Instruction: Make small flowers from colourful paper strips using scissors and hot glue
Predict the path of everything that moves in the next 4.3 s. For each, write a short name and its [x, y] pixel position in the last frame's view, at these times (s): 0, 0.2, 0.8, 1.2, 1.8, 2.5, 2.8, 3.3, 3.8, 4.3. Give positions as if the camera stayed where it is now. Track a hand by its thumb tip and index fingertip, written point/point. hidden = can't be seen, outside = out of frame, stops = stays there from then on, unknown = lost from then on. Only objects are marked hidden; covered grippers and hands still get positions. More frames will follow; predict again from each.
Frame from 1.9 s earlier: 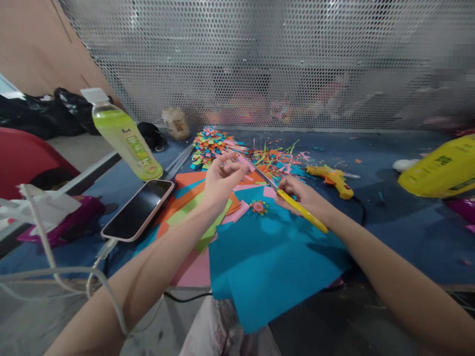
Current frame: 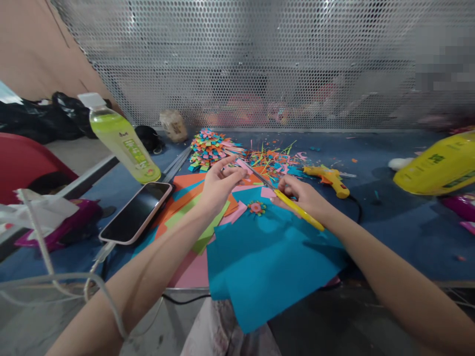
scissors with yellow and red handles: [279, 193] [279, 193] [277, 193] [282, 189] [292, 197] stops
yellow hot glue gun: [329, 178] [329, 178] [329, 178] [329, 178] [329, 178] [329, 178] [328, 175] [331, 163] [292, 152] [285, 157]
small pink paper strip: [244, 166] [244, 166] [245, 168] [250, 176] [256, 184] [257, 186] [257, 186] [255, 183] [253, 181] [251, 181]
left hand: [248, 171]/[238, 158] [249, 171]/[238, 159] [251, 173]/[241, 164] [254, 178]/[245, 169] [256, 181]/[253, 183] [258, 186]/[256, 187] [259, 186]/[257, 189] [256, 179]/[255, 184] [251, 177]/[250, 181] [252, 176]/[251, 182]
right hand: [270, 200]/[283, 195] [270, 201]/[283, 195] [269, 201]/[282, 195] [274, 192]/[288, 189] [287, 200]/[298, 189] [290, 187]/[297, 185] [315, 178]/[343, 175] [324, 168]/[340, 164] [301, 171]/[304, 146] [298, 173]/[295, 151]

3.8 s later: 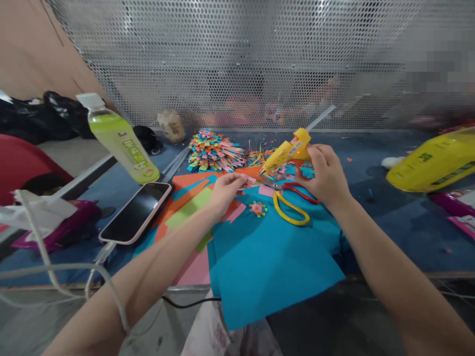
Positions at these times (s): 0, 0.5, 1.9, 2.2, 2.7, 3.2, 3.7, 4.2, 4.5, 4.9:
yellow hot glue gun: [289, 151] [283, 157] [285, 155] [285, 154] [312, 170] [323, 176] stops
small pink paper strip: [252, 180] [250, 180] [252, 180] [254, 181] [260, 185] [269, 190] [276, 182] [275, 179] [274, 183] [274, 187]
small multicoloured paper flower: [258, 209] [258, 209] [258, 209] [258, 209] [258, 209] [258, 209] [261, 210] [268, 209] [267, 210] [265, 204]
left hand: [250, 176]/[249, 181] [251, 176]/[250, 181] [251, 176]/[251, 181] [254, 177]/[252, 181] [260, 184]/[259, 187] [264, 194]/[267, 195] [261, 203]/[261, 193] [268, 212]/[269, 195] [268, 212]/[269, 189] [266, 205]/[275, 189]
right hand: [298, 170]/[301, 146] [295, 172]/[293, 151] [296, 170]/[295, 150] [297, 170]/[295, 151] [305, 170]/[315, 164] [269, 193]/[270, 195] [278, 186]/[280, 190] [276, 183]/[277, 186] [276, 186]/[278, 191] [277, 188]/[277, 192]

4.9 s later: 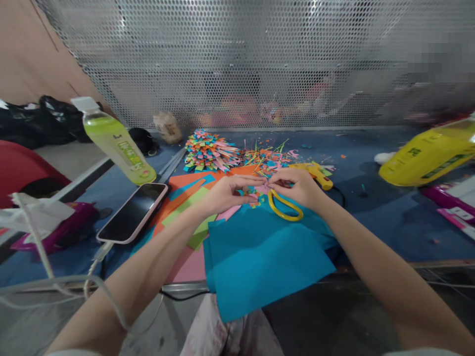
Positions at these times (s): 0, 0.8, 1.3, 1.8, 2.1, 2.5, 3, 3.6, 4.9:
small pink paper strip: [266, 184] [269, 186] [276, 173] [278, 170] [277, 170] [275, 171] [276, 182] [271, 187] [269, 176]
small multicoloured paper flower: [255, 200] [257, 199] [253, 186] [257, 181] [257, 184] [262, 186] stops
left hand: [258, 201]/[268, 186] [260, 203]/[267, 189] [257, 191]/[252, 180] [256, 183]/[248, 178] [261, 187]/[250, 177] [261, 188]/[254, 185] [252, 203]/[264, 200] [250, 201]/[264, 198] [260, 195]/[256, 189]
right hand: [270, 185]/[270, 189] [269, 188]/[268, 190] [278, 171]/[276, 173] [282, 167]/[281, 170] [280, 169]/[280, 172] [279, 170]/[277, 171] [286, 184]/[281, 189] [282, 191]/[277, 195] [278, 184]/[275, 170]

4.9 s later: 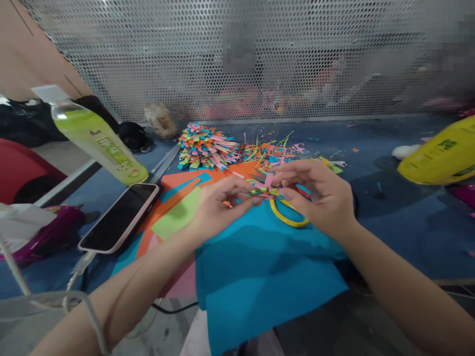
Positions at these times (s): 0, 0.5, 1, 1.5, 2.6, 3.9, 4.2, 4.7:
yellow hot glue gun: [326, 163] [326, 163] [326, 163] [326, 163] [326, 163] [316, 166] [317, 165] [329, 121]
small pink paper strip: [269, 180] [273, 187] [272, 182] [272, 182] [277, 214] hidden hidden hidden
small multicoloured paper flower: [263, 193] [266, 196] [263, 192] [263, 192] [263, 194] [259, 187] [252, 182] [242, 174]
left hand: [259, 201]/[255, 193] [264, 203]/[255, 195] [262, 199]/[253, 192] [264, 200]/[252, 192] [249, 208]/[260, 209] [248, 195]/[254, 193] [246, 188]/[250, 188] [237, 178]/[240, 181]
right hand: [280, 189]/[277, 173] [278, 185]/[279, 185] [273, 190]/[275, 184] [272, 190]/[274, 185] [283, 183]/[279, 177] [301, 174]/[331, 163] [311, 172]/[331, 168] [321, 148]/[339, 121]

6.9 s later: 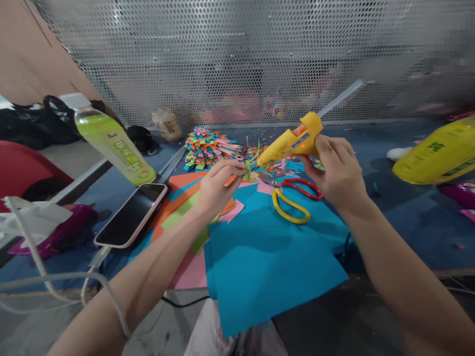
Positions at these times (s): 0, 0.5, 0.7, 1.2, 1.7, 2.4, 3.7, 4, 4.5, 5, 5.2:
yellow hot glue gun: [295, 142] [294, 142] [294, 142] [313, 170] [337, 181] stops
small multicoloured paper flower: [248, 170] [247, 171] [248, 170] [248, 172] [263, 183] [267, 186] [268, 184] [267, 186] [270, 191] stops
left hand: [241, 175]/[244, 176] [242, 175]/[245, 176] [243, 176]/[247, 177] [251, 172]/[240, 173] [264, 188]/[254, 186] [259, 191]/[259, 188] [258, 191]/[260, 190] [265, 191]/[262, 187] [268, 194]/[261, 191] [268, 198]/[258, 195] [268, 197]/[259, 195]
right hand: [301, 162]/[304, 132] [300, 165]/[307, 132] [301, 164]/[308, 132] [312, 175]/[322, 173] [278, 185]/[269, 169] [275, 189]/[270, 164] [280, 191]/[269, 177] [278, 186]/[269, 170] [278, 182]/[274, 169] [275, 189]/[272, 177] [275, 188]/[272, 177]

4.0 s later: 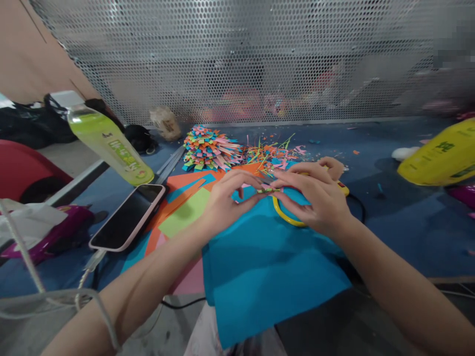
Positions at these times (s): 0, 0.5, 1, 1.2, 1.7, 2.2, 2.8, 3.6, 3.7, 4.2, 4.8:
small multicoloured paper flower: [268, 189] [271, 194] [270, 195] [270, 195] [270, 194] [270, 194] [270, 199] [267, 191] [270, 193] stops
left hand: [265, 194]/[262, 189] [269, 197]/[261, 193] [268, 201]/[259, 197] [269, 200]/[259, 197] [270, 199]/[259, 196] [259, 201]/[264, 202] [260, 206]/[263, 210] [270, 196]/[257, 193] [272, 197]/[258, 193] [271, 195]/[258, 180] [271, 201]/[261, 184]
right hand: [279, 189]/[269, 173] [279, 185]/[275, 171] [276, 191]/[272, 179] [276, 191]/[273, 179] [281, 185]/[274, 178] [279, 181]/[276, 179] [271, 199]/[269, 199] [286, 175]/[282, 176] [285, 178]/[280, 183] [277, 187]/[273, 192] [276, 188]/[272, 193]

